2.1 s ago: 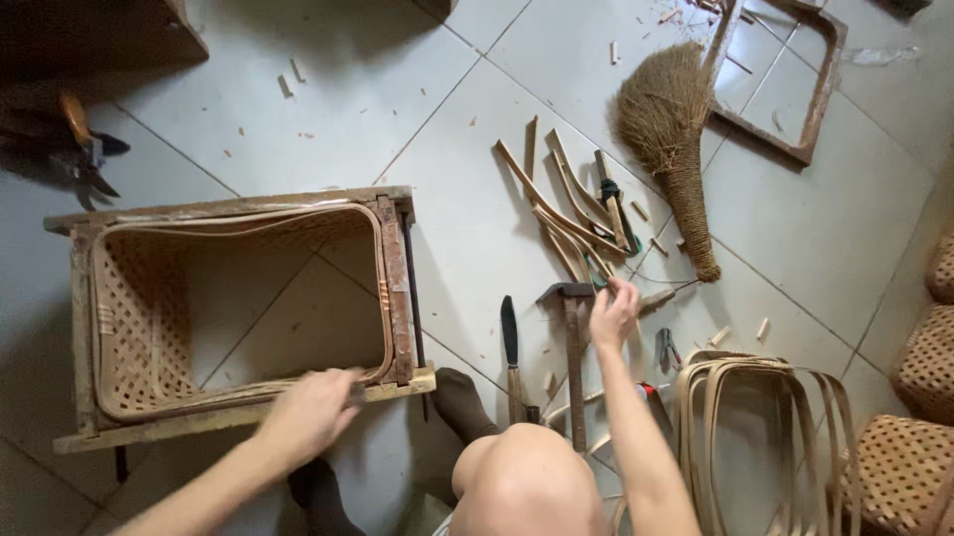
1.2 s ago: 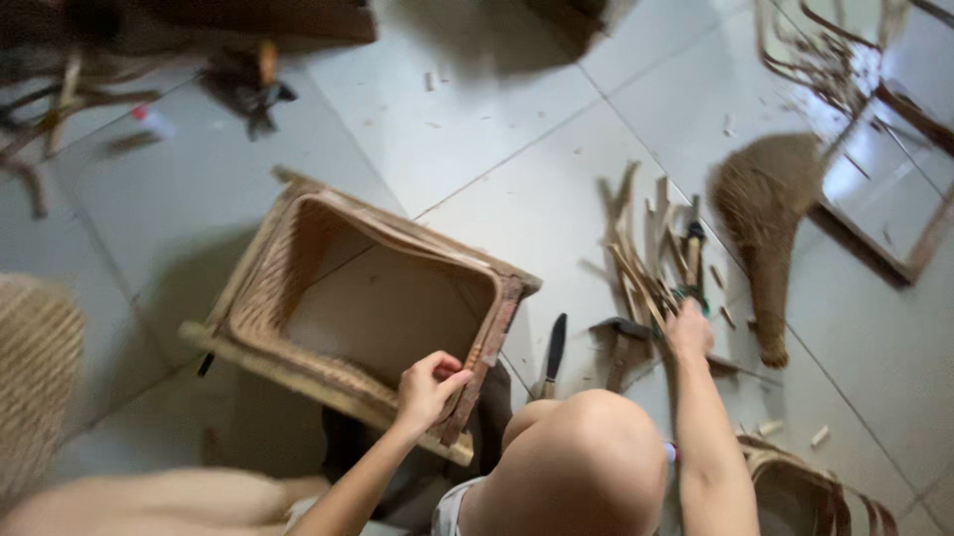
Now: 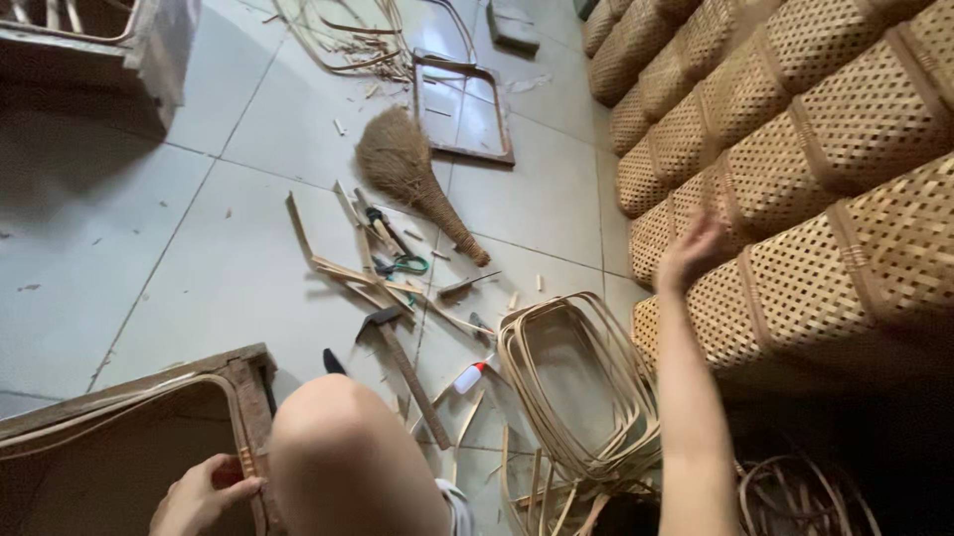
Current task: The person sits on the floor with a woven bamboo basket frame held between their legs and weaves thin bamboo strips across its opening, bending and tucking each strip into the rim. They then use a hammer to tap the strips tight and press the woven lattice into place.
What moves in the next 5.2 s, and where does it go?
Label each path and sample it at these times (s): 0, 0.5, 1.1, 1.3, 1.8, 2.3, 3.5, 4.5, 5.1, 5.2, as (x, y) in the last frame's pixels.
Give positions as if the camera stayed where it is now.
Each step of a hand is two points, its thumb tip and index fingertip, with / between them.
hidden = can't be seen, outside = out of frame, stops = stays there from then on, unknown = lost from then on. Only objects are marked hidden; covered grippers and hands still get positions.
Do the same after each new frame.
wooden mold holding a woven bamboo basket: (134, 469) (129, 474) (73, 500) (73, 500) (73, 500) (73, 500) (73, 500) outside (8, 511) (8, 511)
long wide bent bamboo strip: (721, 201) (662, 163) (191, 297) (26, 349) outside hidden (53, 413) (12, 447) stops
long thin curved bamboo strip: hidden hidden hidden hidden hidden hidden hidden (305, 263) (125, 147) (123, 134)
left hand: (264, 477)/(246, 466) (264, 477)/(246, 467) (226, 386)/(188, 349) (202, 388)/(193, 363) (178, 384)/(166, 372) (169, 395)/(175, 392) (129, 389)/(146, 392) (252, 510)/(236, 502) (210, 457)/(199, 444) (160, 460)/(137, 447)
right hand: (698, 210)/(690, 210) (641, 212)/(632, 215) (94, 191)/(98, 217) outside outside outside outside (342, 297)/(350, 294) (233, 127)/(225, 118) (168, 107)/(156, 104)

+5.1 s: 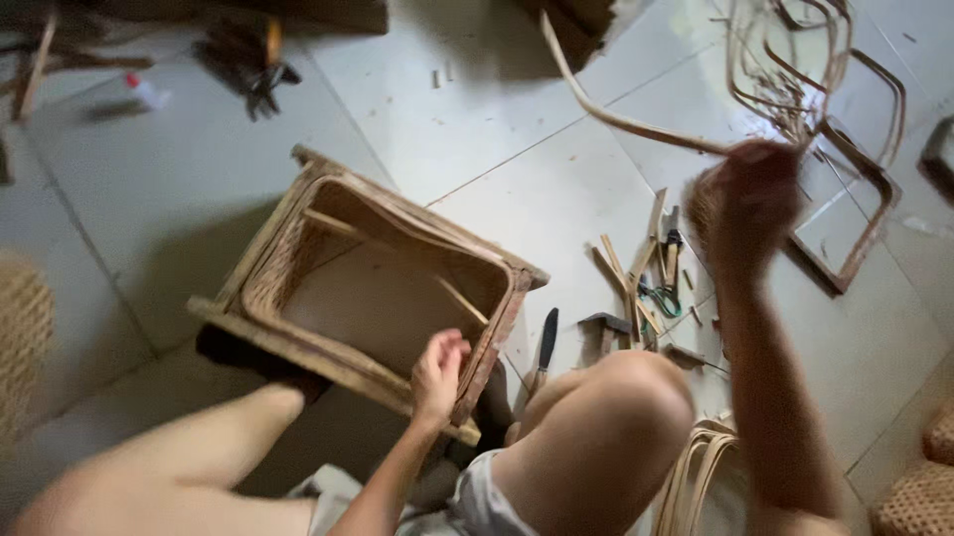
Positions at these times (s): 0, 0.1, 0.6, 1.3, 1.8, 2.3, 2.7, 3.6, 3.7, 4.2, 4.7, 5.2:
wooden mold holding a woven bamboo basket: (376, 295) (376, 295) (376, 295) (376, 295) (376, 295) (380, 280) (378, 237) (363, 259) (374, 269) (392, 260) stops
hammer with wooden handle: (608, 339) (608, 339) (608, 339) (608, 339) (608, 339) (608, 339) (608, 339) (608, 339) (600, 368) (541, 358) (580, 362) (574, 359)
long thin curved bamboo strip: (656, 134) (705, 143) (413, 269) (384, 275) (359, 273) (397, 244) stops
left hand: (456, 345)/(455, 330) (444, 326)/(437, 305) (463, 332)/(466, 324) (447, 315)/(447, 309) (437, 303)/(436, 297) (352, 278)/(355, 262) outside (367, 378)/(370, 328) (390, 385)/(387, 336) (431, 366)/(409, 334) (422, 372)/(411, 337) (435, 378)/(433, 333)
right hand: (735, 161)/(739, 152) (743, 136)/(735, 128) (353, 185)/(359, 179) (308, 239)/(296, 218) (302, 251)/(296, 240) (439, 392)/(432, 364) (446, 326)/(444, 301) (587, 353)/(612, 344) (590, 356)/(614, 348) (540, 381)/(541, 362) (562, 372)/(567, 356) (588, 289)/(608, 272)

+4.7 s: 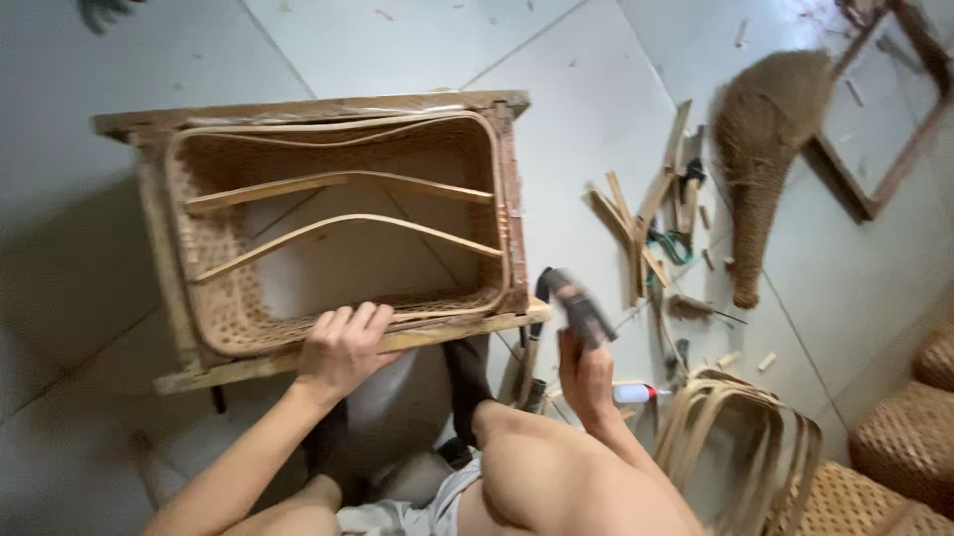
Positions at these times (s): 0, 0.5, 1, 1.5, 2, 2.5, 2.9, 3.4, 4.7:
wooden mold holding a woven bamboo basket: (340, 235) (340, 239) (351, 226) stops
short bent bamboo strip: hidden hidden (620, 156) (459, 224) (465, 221) (465, 221) (447, 218) stops
short bent bamboo strip: hidden hidden hidden hidden hidden hidden hidden (611, 164) (426, 223)
left hand: (400, 353)/(383, 316) (417, 359)/(408, 311) (417, 342)/(414, 306) (411, 324)/(414, 310) (395, 155)/(387, 129) (388, 132)/(376, 127) (368, 188)/(370, 150) (466, 240)/(465, 201) (401, 316)/(372, 277)
right hand: (561, 332)/(567, 313) (592, 232)/(617, 211) (616, 102)/(611, 105) (454, 116)/(451, 129) (435, 130)/(443, 134) (433, 156)/(437, 151) (475, 132)/(478, 113) (592, 162)/(597, 163) (405, 126)/(403, 138)

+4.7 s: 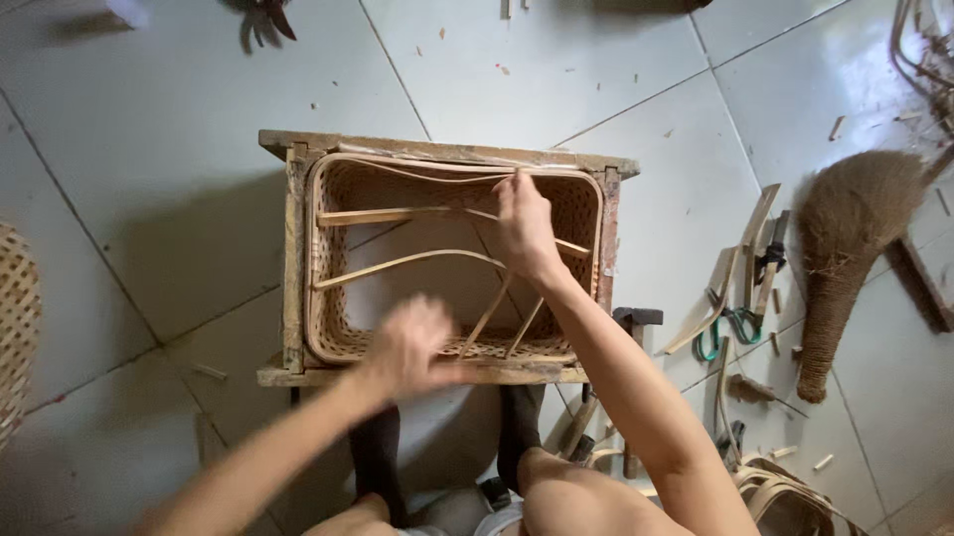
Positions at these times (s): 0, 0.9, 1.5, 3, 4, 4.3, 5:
short bent bamboo strip: hidden hidden hidden (539, 296) (476, 288) (481, 290) (464, 282)
left hand: (472, 358)/(450, 315) (465, 178)/(459, 167) (420, 178)/(409, 163) (437, 410)/(426, 376) (420, 202)/(416, 179) (419, 195)/(416, 189) (369, 216)/(369, 203)
right hand: (507, 180)/(501, 189) (484, 193)/(490, 197) (442, 176)/(445, 115) (560, 191)/(538, 181) (460, 224)/(467, 221) (463, 228)/(469, 225) (488, 273)/(476, 244)

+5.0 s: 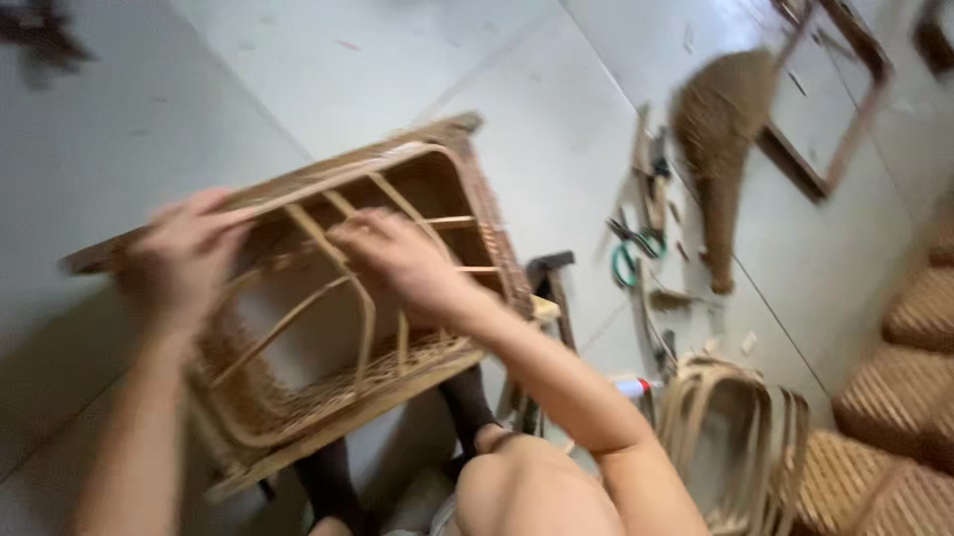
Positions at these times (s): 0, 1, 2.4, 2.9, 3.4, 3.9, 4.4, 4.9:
hammer with wooden handle: (560, 313) (560, 313) (560, 313) (562, 310) (589, 205) (181, 235) (261, 193) (221, 228)
short bent bamboo strip: hidden (664, 68) (336, 273) (303, 276) stops
left hand: (240, 228)/(235, 214) (218, 207)/(206, 205) (228, 200)/(213, 197) (184, 277)/(164, 259) (260, 363)/(220, 334) (262, 355)/(214, 316) (246, 305)/(158, 271) (205, 247)/(71, 225)
right hand: (381, 254)/(360, 227) (679, 71)/(671, 70) (287, 218)/(296, 210) (555, 261)/(564, 240) (579, 202)/(568, 209) (280, 215)/(221, 168) (344, 204)/(289, 149) (311, 230)/(248, 191)

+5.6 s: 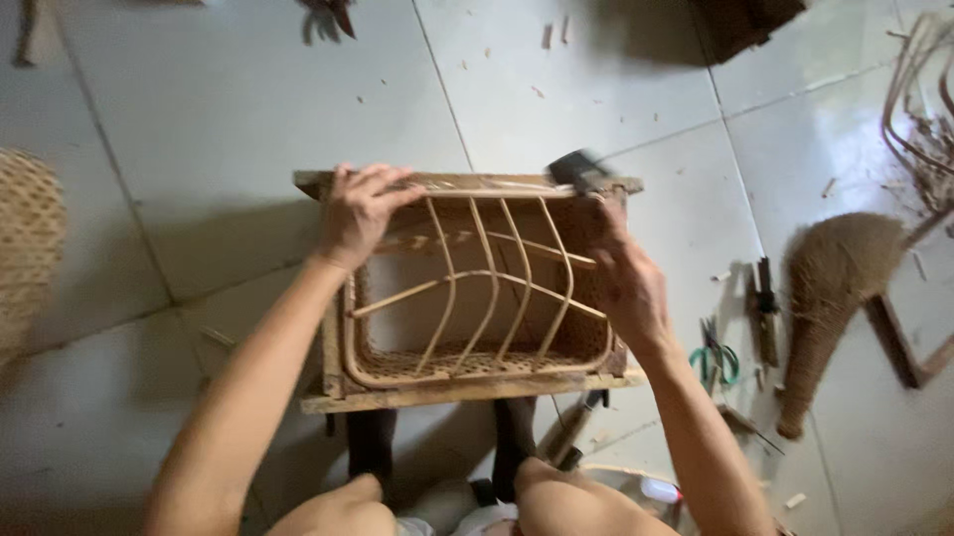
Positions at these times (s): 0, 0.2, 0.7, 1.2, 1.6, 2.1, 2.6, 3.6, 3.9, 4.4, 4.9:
wooden mold holding a woven bamboo basket: (477, 289) (477, 289) (477, 289) (477, 289) (477, 289) (477, 289) (477, 289) (477, 289) (476, 273) (481, 291) (536, 248)
hammer with wooden handle: (599, 223) (641, 240) (657, 315) (636, 413) (550, 423) (478, 390) (418, 358) (602, 175) (680, 252) (653, 293) hidden
left hand: (398, 190)/(417, 192) (397, 197)/(416, 195) (392, 201)/(410, 196) (339, 354)/(315, 309) (354, 356)/(339, 318) (326, 330)/(341, 312) (319, 328)/(343, 308) (349, 320)/(339, 294) (324, 295)/(334, 271) (325, 291)/(331, 258) (316, 257)/(314, 227)
right hand: (598, 255)/(608, 209) (646, 264)/(666, 220) (644, 338)/(660, 301) (631, 450)/(641, 421) (578, 436)/(559, 402) (505, 407)/(465, 378) (447, 375)/(400, 344) (603, 222)/(607, 182) (668, 264)/(688, 244) (615, 296)/(609, 299) (701, 288)/(702, 277)

